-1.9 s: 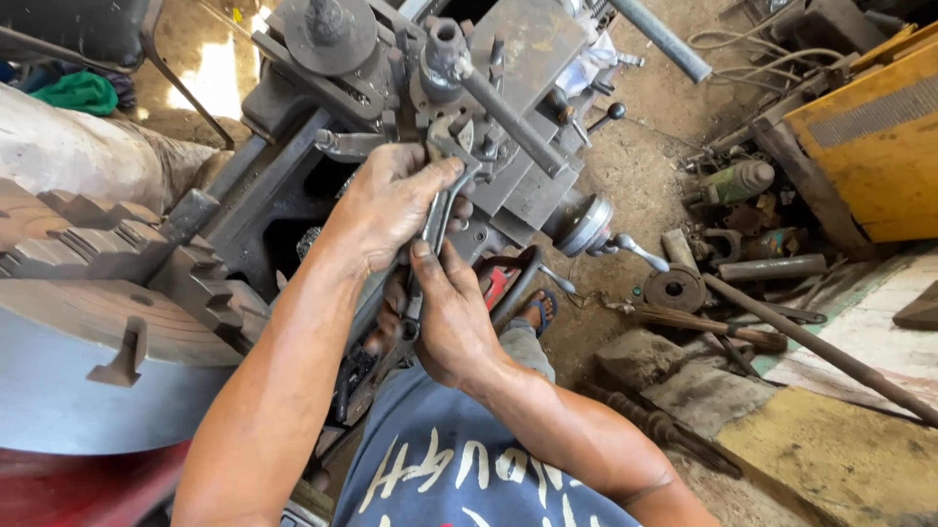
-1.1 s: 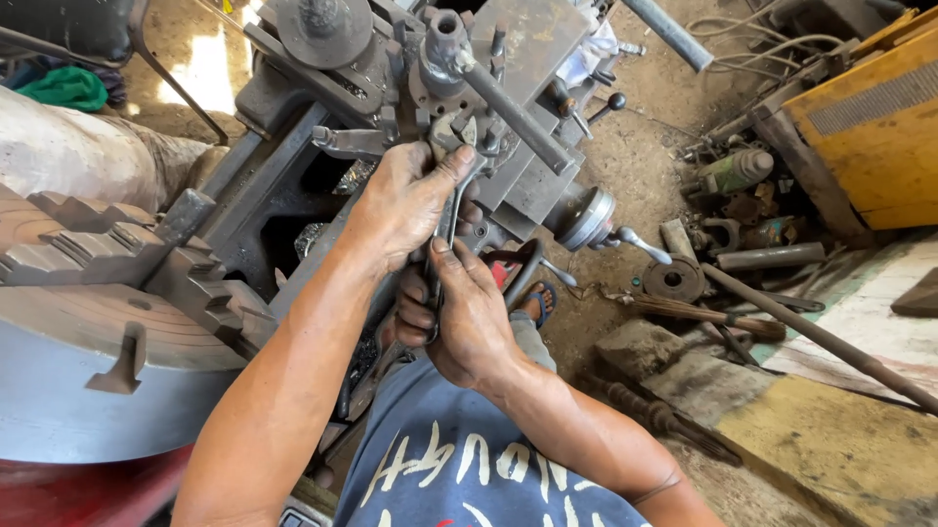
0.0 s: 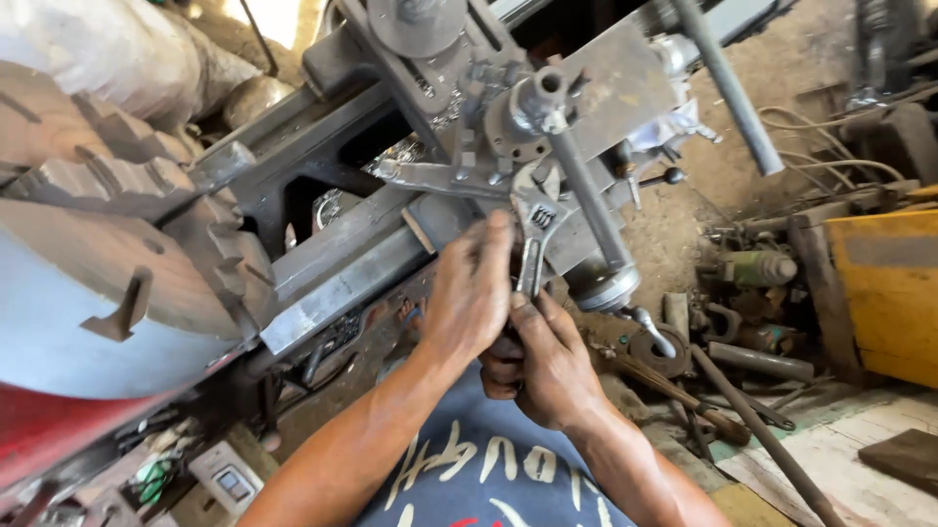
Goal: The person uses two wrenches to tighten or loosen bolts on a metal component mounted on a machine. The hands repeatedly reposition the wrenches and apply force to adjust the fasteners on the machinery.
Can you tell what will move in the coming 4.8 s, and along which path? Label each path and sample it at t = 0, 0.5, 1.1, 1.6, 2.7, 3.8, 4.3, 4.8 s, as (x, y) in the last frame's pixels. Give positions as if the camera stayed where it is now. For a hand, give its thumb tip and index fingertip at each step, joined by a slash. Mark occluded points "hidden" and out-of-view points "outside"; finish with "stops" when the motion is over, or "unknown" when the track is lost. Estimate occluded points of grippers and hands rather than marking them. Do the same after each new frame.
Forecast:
adjustable wrench: (533, 243) (541, 228) (550, 196) (547, 248) (556, 250) (622, 340) (610, 353) (599, 343)
long steel cutting tool bar: (437, 179) (437, 179) (437, 179) (437, 179) (461, 164) hidden hidden hidden
tool post with locking lever: (525, 129) (525, 129) (582, 133) (534, 116) (526, 123) hidden hidden hidden
left hand: (490, 208)/(515, 258) (383, 213)/(354, 189) (737, 311)/(652, 318) (396, 164)/(406, 162) (409, 145)/(421, 169) (486, 235)/(472, 229) (514, 223)/(495, 230) unknown
right hand: (509, 298)/(501, 320) (518, 285)/(518, 317) (530, 352)/(539, 355) (530, 287)/(526, 327) (545, 293)/(556, 333) (624, 371)/(598, 409) (615, 377)/(592, 413) (597, 370)/(585, 402)

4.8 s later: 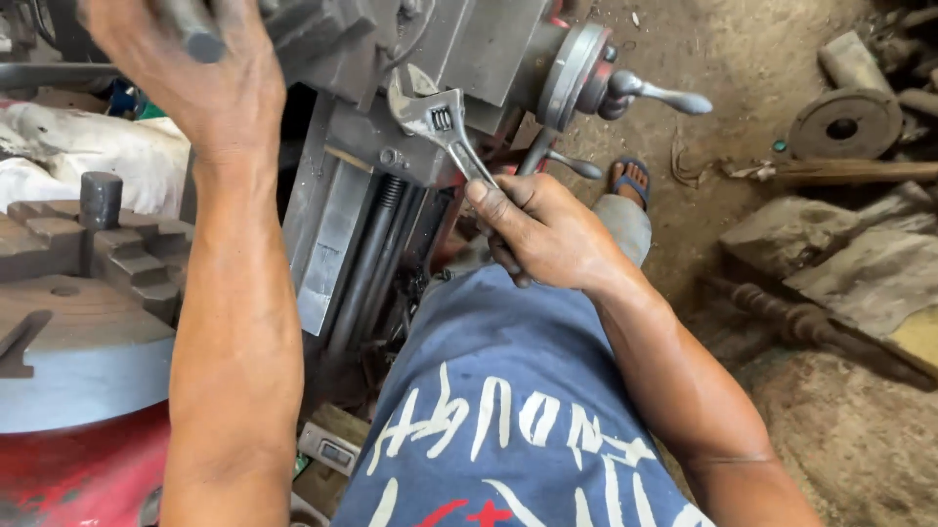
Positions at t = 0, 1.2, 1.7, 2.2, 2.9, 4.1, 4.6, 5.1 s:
adjustable wrench: (456, 143) (248, 41) outside outside outside outside outside outside
small dark metal shim: hidden hidden (135, 49) (231, 140) (301, 165) (81, 156) hidden hidden
right hand: (473, 182)/(497, 233) (272, 117)/(293, 180) outside outside outside outside outside outside

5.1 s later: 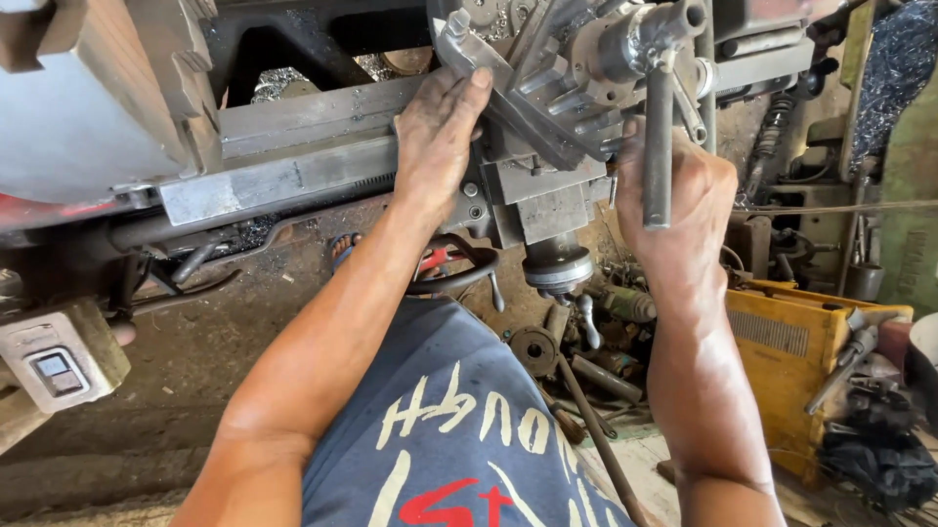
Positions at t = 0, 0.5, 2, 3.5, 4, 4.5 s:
left hand: (483, 82)/(476, 75) (470, 54)/(465, 45) (499, 73)/(480, 56) (496, 81)/(490, 98) stops
right hand: (628, 135)/(638, 185) (624, 154)/(643, 165) (576, 220)/(586, 208) (666, 216)/(615, 202) (652, 223)/(605, 216) (652, 219)/(603, 213)

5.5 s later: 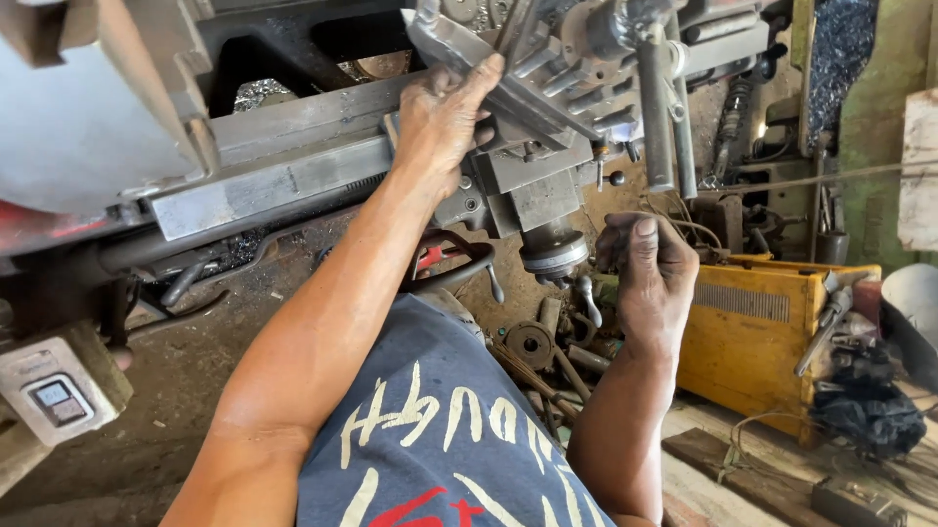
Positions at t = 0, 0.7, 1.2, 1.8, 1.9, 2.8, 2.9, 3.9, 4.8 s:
long steel cutting tool bar: (501, 81) (501, 83) (498, 78) (498, 78) (506, 78) (519, 97) (517, 99) (512, 89) (520, 93)
tool post with locking lever: (604, 32) (601, 41) (603, 46) (597, 66) stops
left hand: (499, 66)/(475, 91) (499, 61)/(465, 72) (501, 57)/(476, 81) (498, 60)/(457, 82) (495, 59)/(467, 82) (477, 100)/(476, 89) (477, 99)/(477, 95) (473, 99)/(474, 88) (472, 73)/(470, 63)
right hand: (645, 226)/(606, 223) (646, 170)/(661, 131) (659, 103)/(635, 133) (689, 165)/(648, 158) (622, 176)/(606, 175) (565, 147)/(556, 137) (561, 143)/(554, 129) (559, 127)/(556, 118) (561, 129)/(557, 133)

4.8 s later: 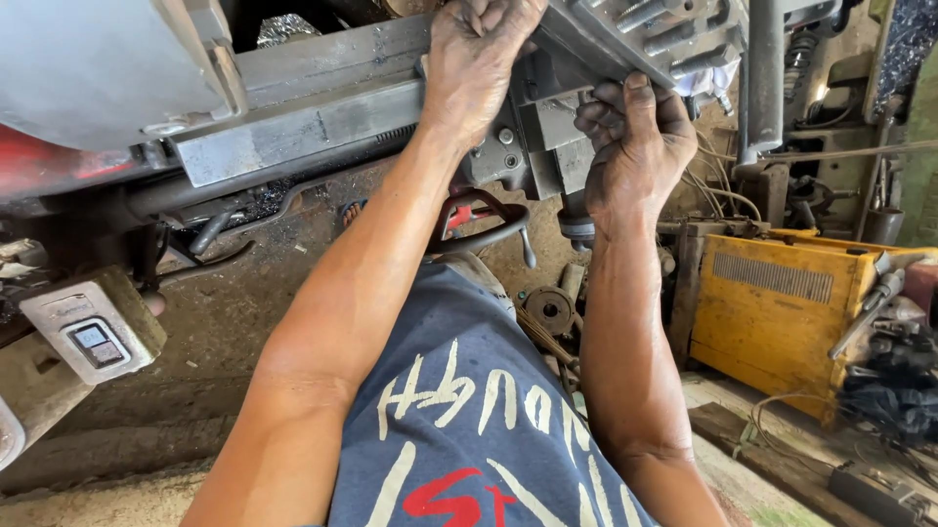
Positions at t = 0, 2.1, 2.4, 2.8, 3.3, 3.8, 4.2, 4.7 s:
long steel cutting tool bar: (594, 32) (570, 23) (571, 23) (569, 24) (559, 22) (558, 18) stops
tool post with locking lever: (686, 18) (686, 18) (686, 18) hidden hidden hidden outside outside
left hand: (541, 5)/outside (551, 16)/outside (553, 15)/outside (549, 18)/outside (546, 15)/(526, 9) (548, 12)/outside (553, 16)/outside (559, 36)/(511, 2)

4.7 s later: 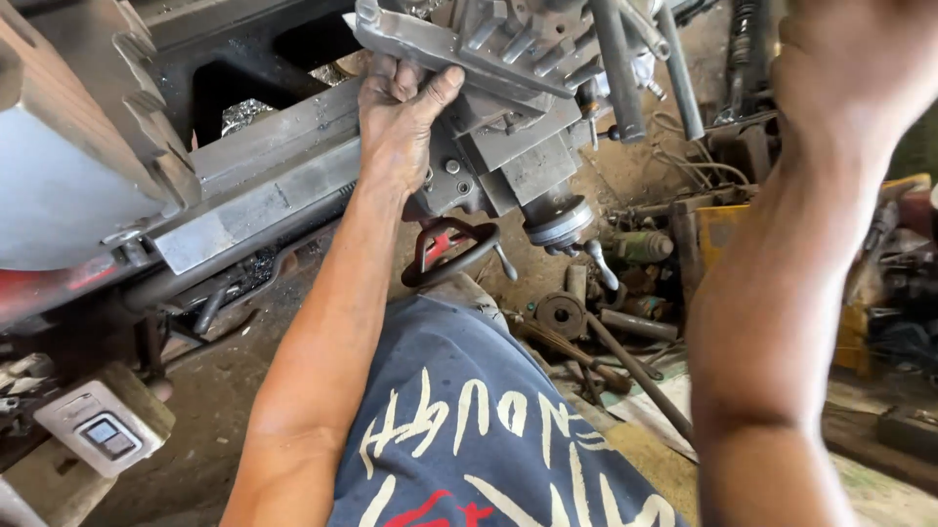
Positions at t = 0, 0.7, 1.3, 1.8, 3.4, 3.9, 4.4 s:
adjustable wrench: (642, 26) (642, 26) (763, 89) (587, 268) (699, 139) (674, 87) (631, 42)
long steel cutting tool bar: (457, 59) (466, 52) (531, 67) (505, 68) (539, 77) (401, 31) (409, 34)
left hand: (458, 78)/(412, 58) (444, 81)/(428, 50) (523, 40)/(501, 9) (523, 28)/(498, 19) (564, 47)/outside (561, 67)/(555, 2) (584, 64)/(568, 9)
right hand: outside/(753, 5) (711, 56)/(720, 36) (746, 153)/(717, 155) (617, 287)/(608, 305) (715, 159)/(706, 192) (717, 92)/(727, 108) (695, 59)/(705, 69)

